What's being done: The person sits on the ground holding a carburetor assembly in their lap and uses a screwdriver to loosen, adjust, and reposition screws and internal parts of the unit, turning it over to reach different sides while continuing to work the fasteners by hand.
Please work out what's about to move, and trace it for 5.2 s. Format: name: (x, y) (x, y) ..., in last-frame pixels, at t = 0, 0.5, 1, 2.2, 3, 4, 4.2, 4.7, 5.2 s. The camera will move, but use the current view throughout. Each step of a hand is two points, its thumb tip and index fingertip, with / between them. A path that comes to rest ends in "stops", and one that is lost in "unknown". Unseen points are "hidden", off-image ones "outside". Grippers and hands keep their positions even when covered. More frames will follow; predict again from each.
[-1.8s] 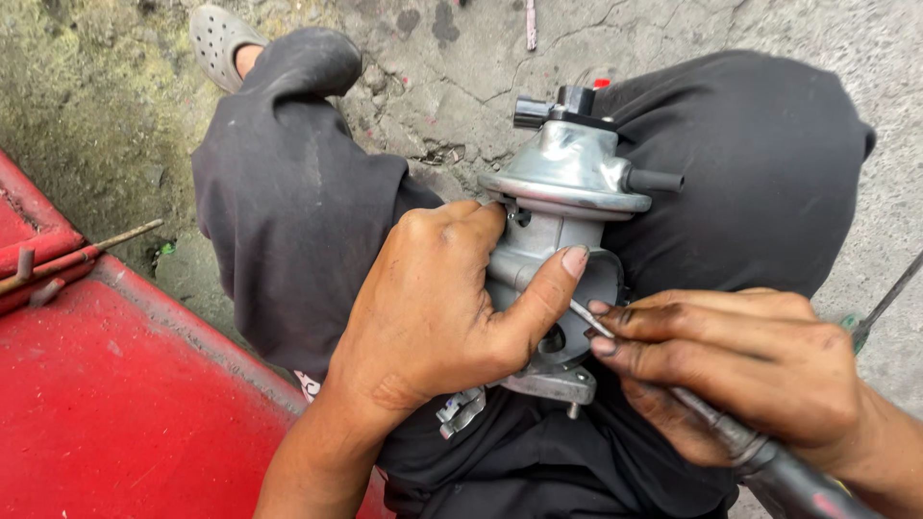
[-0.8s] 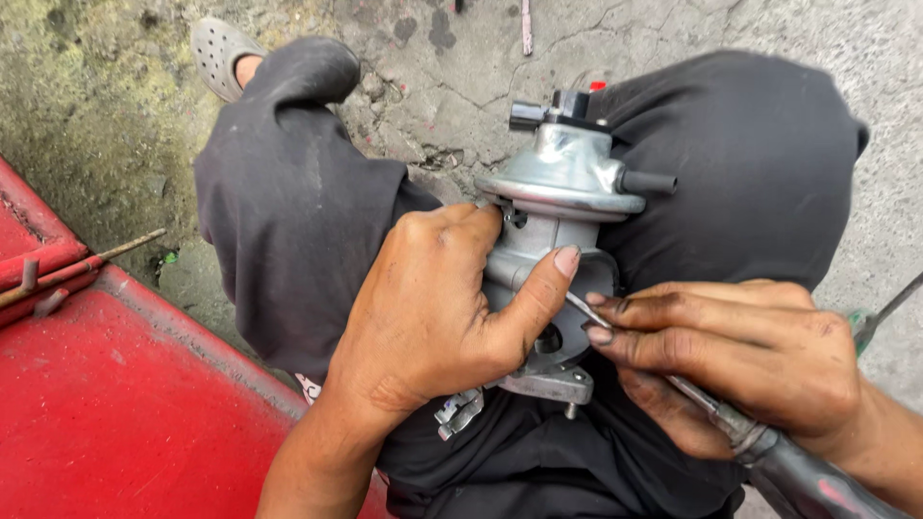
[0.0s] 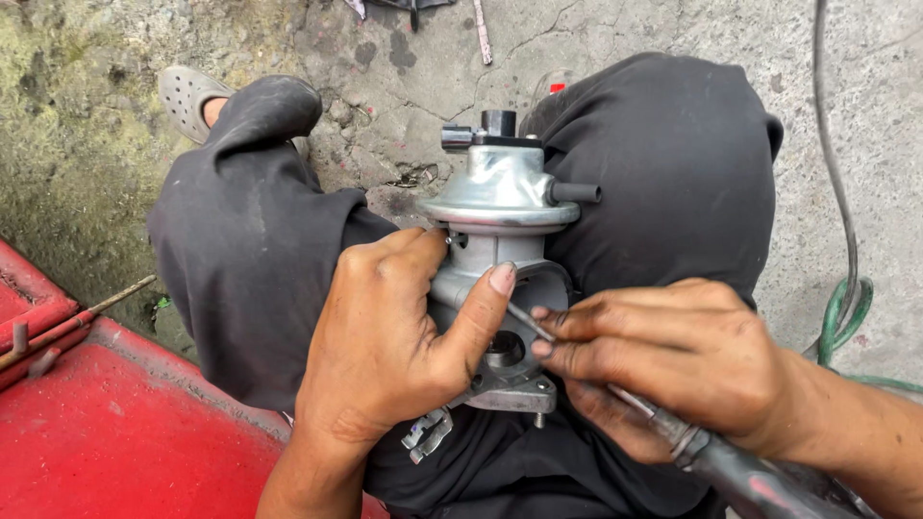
silver metal carburetor assembly: (502, 255) (501, 255) (504, 256) (495, 254) (496, 255) (487, 256) (488, 263) (479, 244) (482, 247)
black-handled screwdriver: (675, 432) (665, 441) (666, 442) (652, 440) (661, 440) (651, 444) (645, 443) (604, 358) (634, 408)
left hand: (504, 277)/(437, 295) (503, 274)/(440, 292) (504, 274)/(439, 295) (500, 279)/(433, 291) (502, 279)/(435, 291) (499, 277)/(440, 281) (496, 284)/(439, 285) (483, 266)/(437, 270) (490, 265)/(438, 266)
right hand: (577, 367)/(557, 349) (565, 368)/(550, 354) (569, 393)/(547, 343) (551, 375)/(533, 353) (565, 377)/(548, 358) (565, 379)/(548, 360) (571, 378)/(549, 361) (557, 318)/(542, 310) (544, 355)/(530, 345)

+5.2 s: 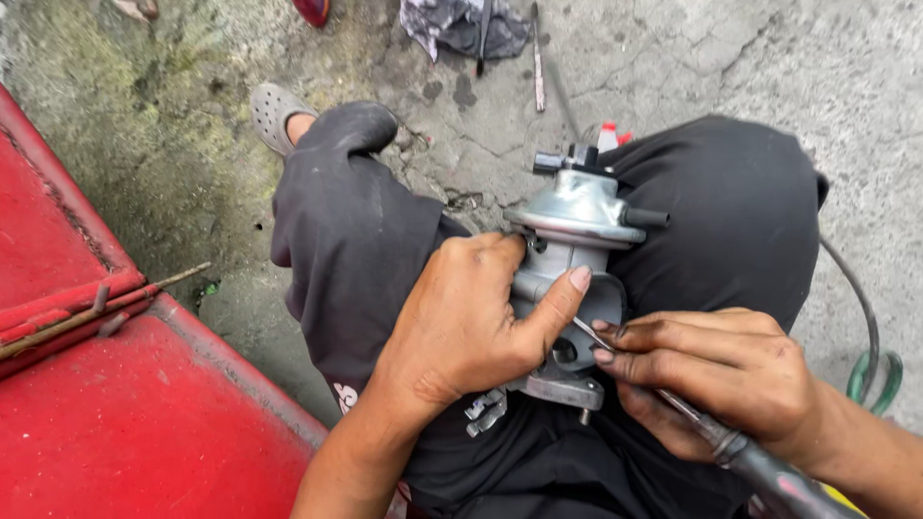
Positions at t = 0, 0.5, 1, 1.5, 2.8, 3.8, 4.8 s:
black-handled screwdriver: (715, 434) (705, 458) (715, 445) (717, 448) (723, 458) (712, 454) (700, 450)

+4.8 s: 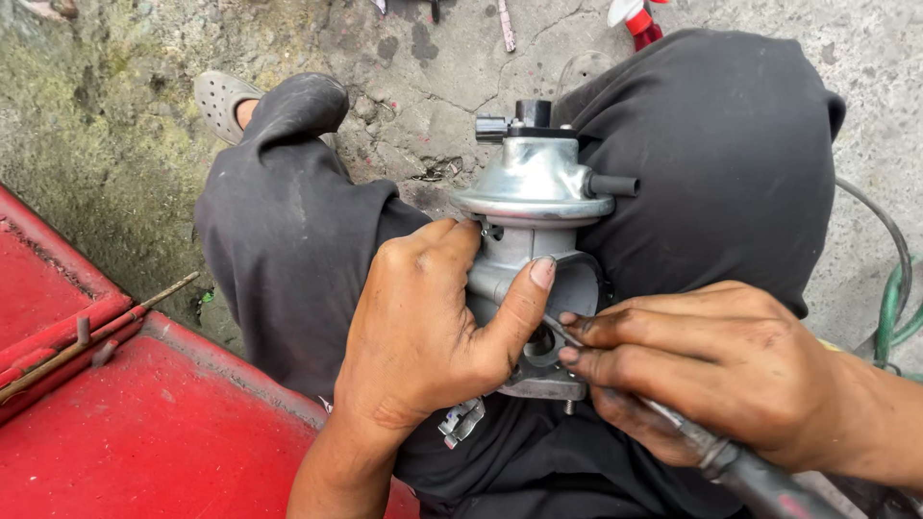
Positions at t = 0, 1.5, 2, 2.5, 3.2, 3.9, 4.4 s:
silver metal carburetor assembly: (531, 245) (512, 249) (502, 249) (494, 249) (435, 288) (417, 267) (414, 264)
black-handled screwdriver: (704, 444) hidden hidden hidden (664, 441) (539, 311) (510, 309)
left hand: (543, 266)/(476, 277) (515, 266)/(459, 273) unknown
right hand: (601, 375)/(591, 355) (625, 383)/(610, 362) unknown

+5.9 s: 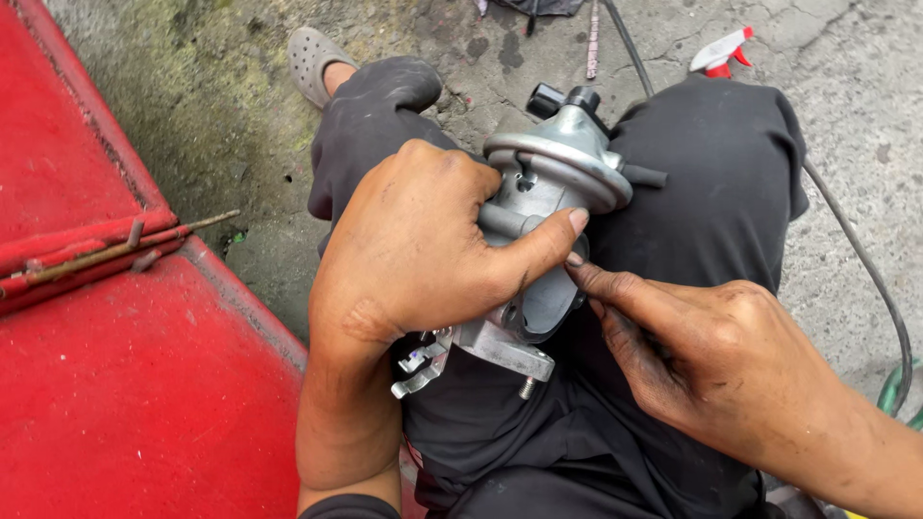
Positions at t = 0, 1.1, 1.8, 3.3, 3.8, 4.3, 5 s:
silver metal carburetor assembly: (537, 223) (533, 220) (535, 217) (537, 219) hidden hidden (516, 226)
black-handled screwdriver: (594, 293) (607, 301) (602, 292) (592, 296) hidden hidden (663, 373)
right hand: (615, 333)/(584, 278) (628, 339)/(594, 277) (621, 330)/(585, 270) (586, 323)/(552, 274) (611, 299)/(570, 251) (584, 320)/(533, 269) (583, 321)/(558, 293)

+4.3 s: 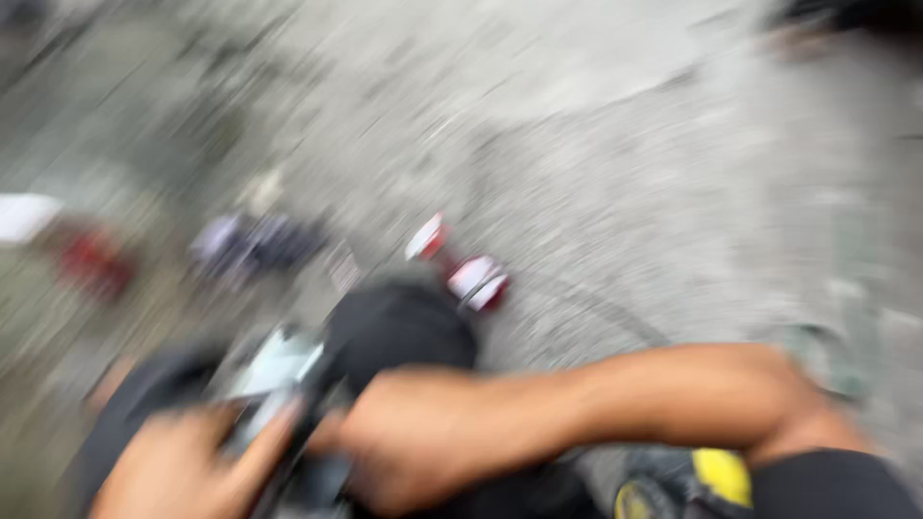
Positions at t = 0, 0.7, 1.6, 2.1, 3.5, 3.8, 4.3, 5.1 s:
black-handled screwdriver: hidden (446, 463) (439, 456) (437, 464) (448, 448) (447, 449) (439, 460) (403, 466)
right hand: (360, 461)/(312, 448) (375, 463)/(358, 455) (383, 466)/(359, 466) (366, 467)/(345, 465) (376, 462)/(357, 465) (387, 462)/(362, 463) (380, 469)/(356, 467) (416, 495)/(365, 457)

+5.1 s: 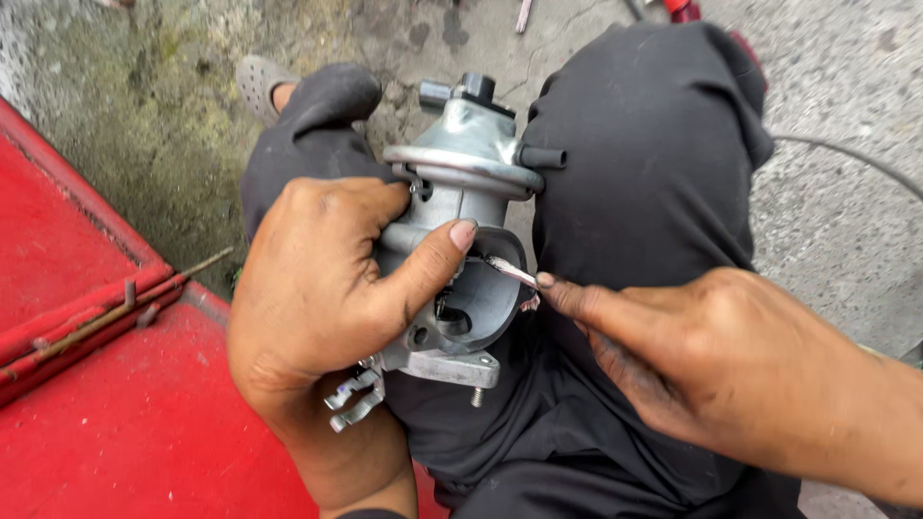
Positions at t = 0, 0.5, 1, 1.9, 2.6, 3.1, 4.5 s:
silver metal carburetor assembly: (454, 219) (465, 229) (467, 227) (464, 226) (466, 225) (463, 223) (473, 243)
black-handled screwdriver: (584, 314) (565, 329) (499, 287) (497, 280) (500, 283) (498, 282) (499, 305)
left hand: (464, 237)/(388, 250) (460, 242)/(386, 249) (462, 242)/(391, 251) (465, 239)/(396, 250) (467, 241)/(395, 254) (464, 241)/(391, 255) (434, 256)/(454, 230)
right hand: (591, 353)/(539, 283) (601, 383)/(518, 298) (598, 378)/(521, 301) (586, 376)/(521, 299) (613, 373)/(524, 300) (601, 373)/(519, 299) (557, 390)/(515, 341)

